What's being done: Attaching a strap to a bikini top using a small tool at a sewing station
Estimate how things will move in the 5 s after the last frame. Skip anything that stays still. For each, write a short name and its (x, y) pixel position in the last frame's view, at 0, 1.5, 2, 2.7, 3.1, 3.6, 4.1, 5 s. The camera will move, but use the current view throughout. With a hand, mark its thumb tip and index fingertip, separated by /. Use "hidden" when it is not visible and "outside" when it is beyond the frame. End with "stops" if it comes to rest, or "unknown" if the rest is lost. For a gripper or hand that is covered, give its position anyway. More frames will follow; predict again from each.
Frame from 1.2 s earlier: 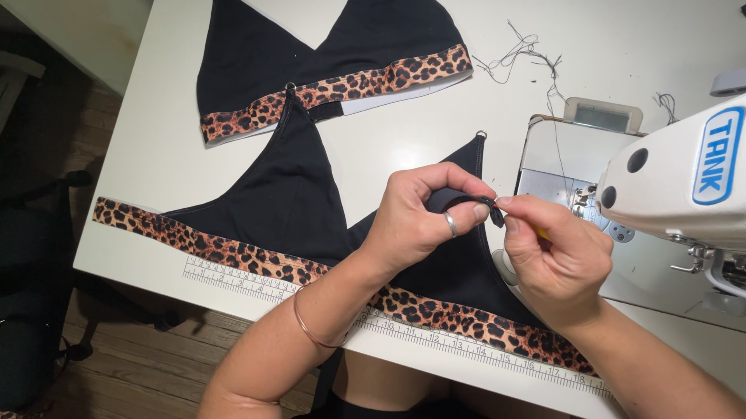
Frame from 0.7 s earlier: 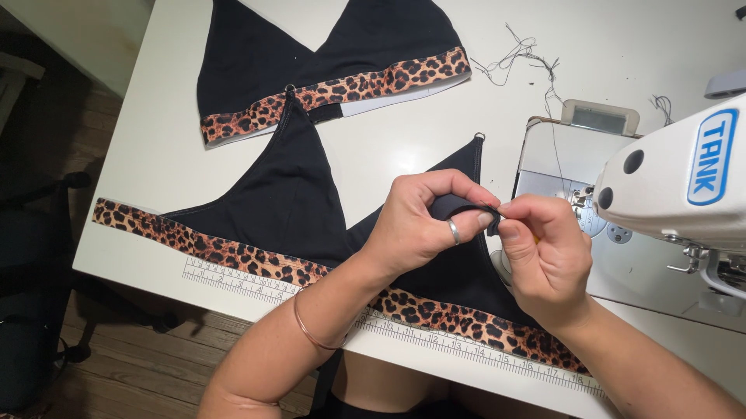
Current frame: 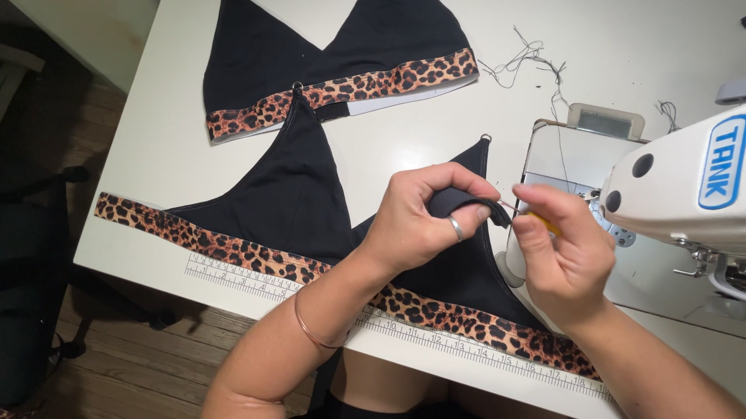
yellow-handled seam ripper: (536, 220) (540, 194) (533, 200) (522, 208) (526, 210) hidden hidden (536, 223)
long black fabric strip: (453, 200) (389, 148) (367, 147) stops
small black fabric tab: (500, 215) (499, 186) (479, 199) (486, 200) (487, 207) (486, 206) (486, 209) (486, 198)
left hand: (479, 211)/(491, 198) (413, 149)/(423, 136) (478, 184)/(476, 207) (473, 198)/(473, 207) (479, 206)/(478, 213) (480, 205)/(479, 213) (478, 207)/(477, 214) (476, 194)/(477, 203)
right hand: (523, 218)/(525, 193) (512, 180)/(505, 184) (490, 197)/(483, 195) (490, 204)/(487, 210) (494, 218)/(488, 215) (491, 213)/(484, 219) (496, 213)/(485, 216) (496, 211)/(488, 212)

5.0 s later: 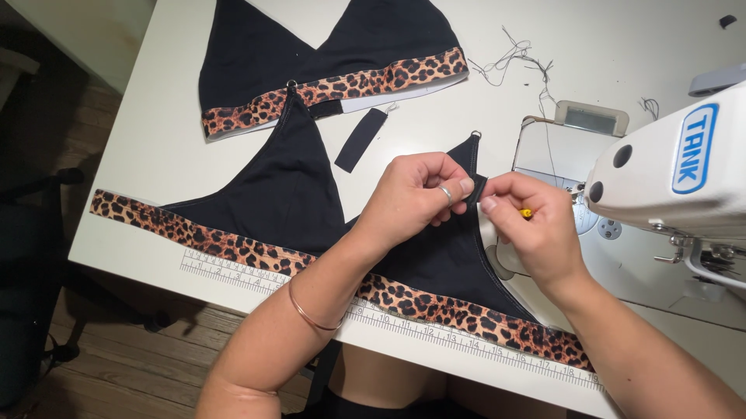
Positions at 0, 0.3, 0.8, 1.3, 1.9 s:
right hand: (487, 202)/(479, 203) (486, 210)/(478, 209) (482, 201)/(476, 197) (486, 203)/(478, 202) (481, 200)/(484, 189)

